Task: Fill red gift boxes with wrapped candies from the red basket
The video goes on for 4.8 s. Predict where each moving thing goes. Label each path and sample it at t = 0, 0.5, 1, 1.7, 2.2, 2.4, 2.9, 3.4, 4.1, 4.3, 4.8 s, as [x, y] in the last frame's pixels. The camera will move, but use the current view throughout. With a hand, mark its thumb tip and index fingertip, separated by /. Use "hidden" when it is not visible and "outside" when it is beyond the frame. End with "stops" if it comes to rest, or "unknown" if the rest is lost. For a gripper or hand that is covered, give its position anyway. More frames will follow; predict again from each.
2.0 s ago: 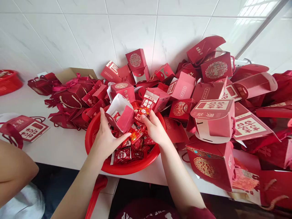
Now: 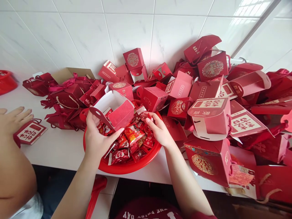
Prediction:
small red gift box with folding flaps: [113, 111] [116, 112] [114, 117] [112, 117] [109, 108] [109, 109] [96, 107] [113, 117] [101, 109] [95, 110] [103, 111]
left hand: [122, 129]/[96, 106] [122, 131]/[98, 107] [124, 131]/[93, 108] [123, 131]/[94, 109] [118, 127]/[94, 109] [118, 128]/[94, 109] [111, 125]/[77, 110] [118, 133]/[85, 113] [113, 127]/[84, 111] [111, 127]/[82, 112] unknown
right hand: [147, 118]/[143, 115] [150, 138]/[150, 137] [140, 136]/[140, 130] [140, 141]/[128, 142] [140, 139]/[141, 143] [144, 133]/[145, 139] [116, 163]/[106, 155] [138, 145]/[132, 146] [130, 143]/[127, 148] [128, 137]/[126, 141] [116, 149]/[110, 150]

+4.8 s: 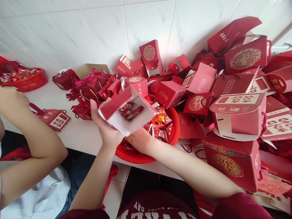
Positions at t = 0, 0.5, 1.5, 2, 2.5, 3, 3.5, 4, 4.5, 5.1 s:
small red gift box with folding flaps: [122, 102] [128, 103] [127, 100] [127, 103] [128, 100] [128, 101] [130, 101] [131, 101] [132, 102] [139, 108]
dark red candy with white label: hidden hidden hidden hidden [145, 135] [148, 133] [151, 129] [146, 132] stops

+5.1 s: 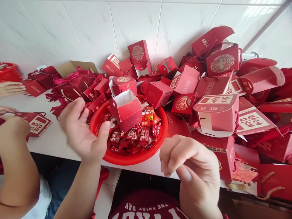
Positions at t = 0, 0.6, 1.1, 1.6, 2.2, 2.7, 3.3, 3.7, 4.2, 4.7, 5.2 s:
small red gift box with folding flaps: [126, 110] [126, 110] [126, 110] [126, 110] [126, 110] [126, 110] [126, 110] [126, 110] [126, 103] [118, 104] [119, 105]
left hand: [111, 125]/[88, 104] [149, 168]/[161, 166] [140, 161]/[147, 153] [143, 159]/[151, 152] [155, 153]/[161, 156] [160, 156]/[169, 157] [155, 143]/[161, 148] [113, 118]/[89, 96] [131, 123]/[110, 88] [127, 124]/[97, 93] [126, 125]/[97, 94]
right hand: [172, 163]/[169, 175] [166, 172]/[166, 176] [151, 159]/[149, 163] [155, 158]/[153, 160] [169, 162]/[167, 160] [168, 158]/[166, 151] [161, 150]/[158, 146] [149, 131]/[146, 135] [131, 151]/[128, 151] [128, 146]/[127, 149] [138, 129]/[132, 132]

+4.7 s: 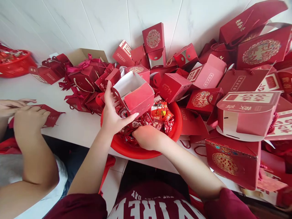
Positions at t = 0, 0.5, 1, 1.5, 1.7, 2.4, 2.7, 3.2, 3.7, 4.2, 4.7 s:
small red gift box with folding flaps: [134, 95] [134, 96] [114, 85] [142, 110] [141, 110] [135, 98] [135, 99] [136, 100] [137, 100] [146, 108] [146, 113]
small red and white wrapped candy: hidden hidden hidden hidden hidden hidden hidden hidden hidden [142, 143] [168, 83]
left hand: [140, 117]/[111, 81] [139, 117]/[111, 82] [129, 106]/[90, 80] [140, 125]/[106, 95] [144, 131]/[108, 100] [131, 109]/[113, 87] [134, 110]/[114, 87] [136, 113]/[116, 87] [139, 115]/[117, 87] [141, 124]/[122, 90] [143, 128]/[126, 90]
right hand: [139, 138]/[137, 142] [151, 123]/[144, 125] [139, 125]/[136, 128] [137, 147]/[135, 151] [137, 147]/[132, 149] [131, 146]/[135, 147] [139, 146]/[135, 148] [134, 148]/[131, 150] [144, 147]/[135, 151] [146, 144]/[138, 145] [174, 105]/[174, 95]

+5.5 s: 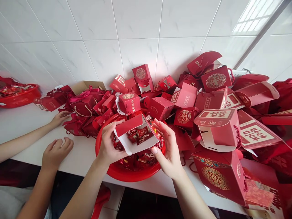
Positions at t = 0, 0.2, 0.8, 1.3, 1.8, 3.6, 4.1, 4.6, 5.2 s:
small red gift box with folding flaps: [136, 134] [138, 137] [139, 136] [142, 139] [142, 140] [92, 115] stops
left hand: [136, 150]/[114, 125] [139, 154]/[124, 128] [134, 142]/[132, 123] [137, 144]/[144, 128] [133, 140]/[140, 125] [78, 126]/[76, 122] unknown
right hand: [152, 149]/[160, 123] [148, 139]/[154, 120] [144, 143]/[142, 136] [148, 136]/[143, 125] [136, 154]/[133, 138] [145, 144]/[143, 145] [145, 144]/[144, 148] [146, 142]/[146, 147] [162, 131]/[165, 139]

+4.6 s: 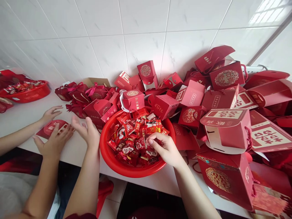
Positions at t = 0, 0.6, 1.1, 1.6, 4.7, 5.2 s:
yellow and red wrapped candy: hidden hidden hidden hidden [129, 137] [121, 123]
left hand: [89, 116]/[77, 111] [133, 134]/[130, 125] [131, 135]/[129, 125] [131, 140]/[130, 126] [132, 135]/[130, 122] [120, 115]/[125, 116]
right hand: [149, 139]/[148, 145] [165, 129]/[168, 137] [163, 135]/[166, 138] [155, 132]/[156, 137] unknown

